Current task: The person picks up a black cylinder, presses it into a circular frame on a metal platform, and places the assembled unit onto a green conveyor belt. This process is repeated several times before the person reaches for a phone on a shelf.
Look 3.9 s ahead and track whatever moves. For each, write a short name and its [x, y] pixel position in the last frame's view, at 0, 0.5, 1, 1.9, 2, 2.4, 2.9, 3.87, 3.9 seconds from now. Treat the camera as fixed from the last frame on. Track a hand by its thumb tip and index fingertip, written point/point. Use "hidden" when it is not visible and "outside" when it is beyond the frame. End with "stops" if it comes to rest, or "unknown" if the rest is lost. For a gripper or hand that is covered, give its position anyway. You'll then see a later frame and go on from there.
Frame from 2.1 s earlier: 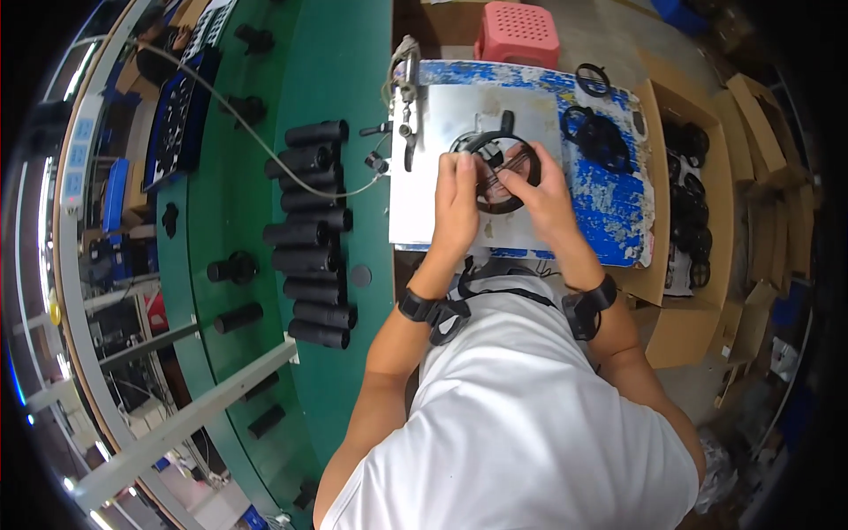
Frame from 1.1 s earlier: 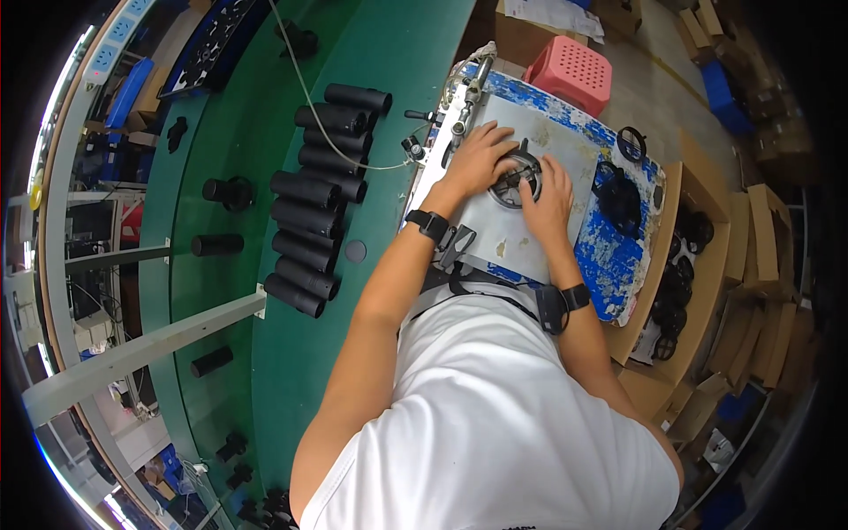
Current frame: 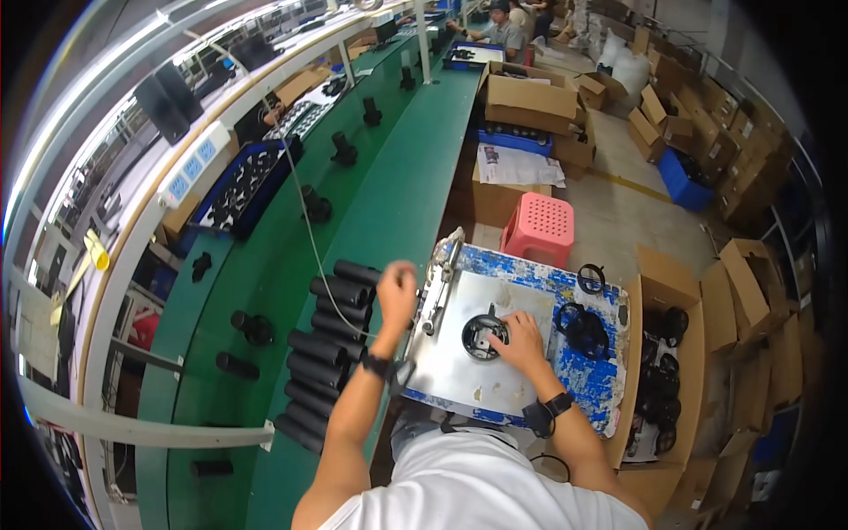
black cylinder: [237, 366] [237, 366] [237, 366] [237, 366] [237, 366] [236, 355] [295, 341] [536, 329] [534, 327]
left hand: [414, 280]/[411, 274] [475, 363]/[468, 348] [480, 362]/[469, 350] [282, 334]/[281, 327] [227, 339]/[220, 334] [239, 337]/[223, 336] [277, 325]/[275, 324] [497, 350]/[505, 335] [505, 360]/[503, 325]
right hand: [484, 340]/[502, 314] [490, 336]/[498, 320] [489, 333]/[504, 317] [540, 315]/[537, 330] [537, 317]/[535, 333] [527, 323]/[532, 338] [501, 317]/[501, 323] [582, 310]/[558, 286] [584, 307]/[562, 283]

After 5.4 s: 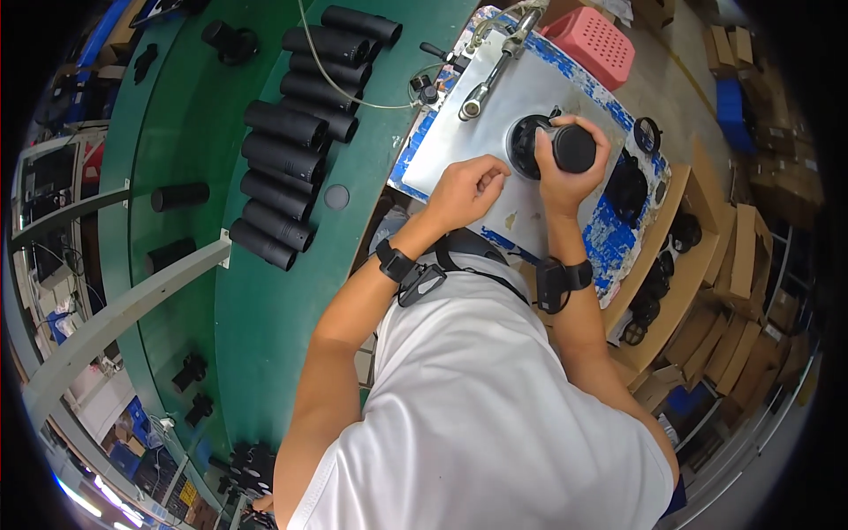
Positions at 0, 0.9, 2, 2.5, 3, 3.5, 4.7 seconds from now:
black circular frame: [530, 146] [530, 146] [530, 146] [530, 146] [530, 146] [530, 146] [539, 88]
black cylinder: [567, 147] [545, 141] [559, 155] [556, 156] [556, 157] [555, 158] [619, 65]
left hand: [499, 182]/[502, 177] [558, 158]/[569, 132] [439, 69]/[448, 57] [442, 40]/[434, 37] [453, 79]/[455, 69] [435, 56]/[433, 51] [479, 126]/[470, 27]
right hand: [543, 137]/[577, 122] [517, 132]/[535, 116] [554, 141]/[572, 118] [569, 150]/[567, 137] [554, 144]/[575, 132] [563, 155]/[579, 138] [699, 41]/[649, 4]

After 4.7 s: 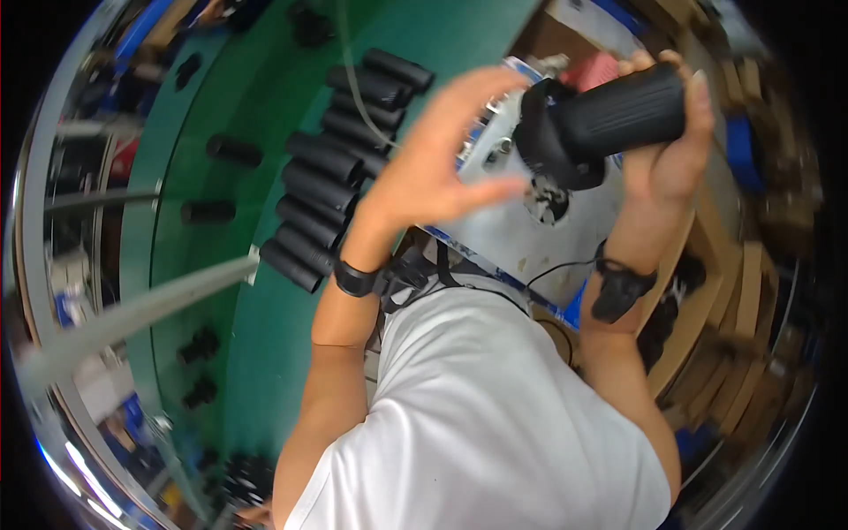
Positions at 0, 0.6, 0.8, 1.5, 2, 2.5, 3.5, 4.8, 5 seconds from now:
black circular frame: [556, 134] [484, 217] [480, 204] [270, 91] [253, 102] stops
black cylinder: [625, 113] [543, 154] [514, 157] [243, 80] [235, 94] stops
black cylinder: [233, 150] [233, 150] [233, 150] [233, 150] [233, 150] [218, 189] [216, 270] [287, 269] [286, 254]
black cylinder: [208, 212] [208, 212] [208, 212] [208, 212] [208, 212] [209, 204] [211, 188] [281, 269] [286, 274]
left hand: [504, 167]/[500, 79] [474, 253]/[484, 122] [451, 230]/[463, 124] [292, 68]/[265, 68] [268, 79]/[248, 79] [219, 150]/[195, 131] [210, 213]/[201, 192] [290, 245]/[280, 234] [157, 398]/[154, 394]
right hand: [695, 86]/[654, 53] [581, 160]/[527, 45] [521, 156]/[521, 69] [479, 188]/[474, 160] [493, 205]/[483, 190] [472, 201]/[467, 185] [483, 225]/[472, 205] [333, 243]/[310, 220] [329, 237]/[307, 212]

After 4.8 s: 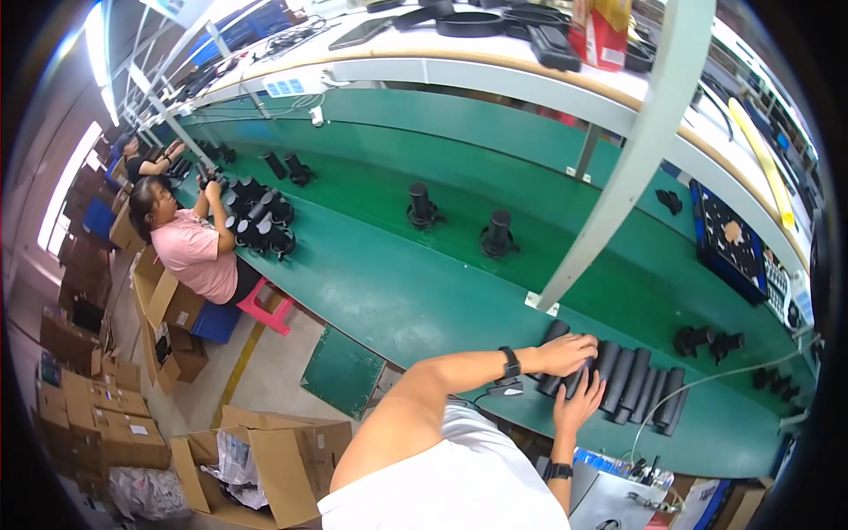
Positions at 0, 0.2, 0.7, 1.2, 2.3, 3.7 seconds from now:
smartphone: [362, 32] [362, 32] [378, 26] [368, 12] [375, 16] hidden
left hand: [582, 362]/[592, 354] [518, 229]/[519, 222] [393, 27]/[364, 26] [363, 34]/outside [376, 34]/outside outside
right hand: [566, 388]/[589, 371] [571, 383]/[595, 367] [577, 390]/[601, 375] [587, 388]/[610, 375] [595, 394]/[617, 385] [612, 446]/[628, 442]

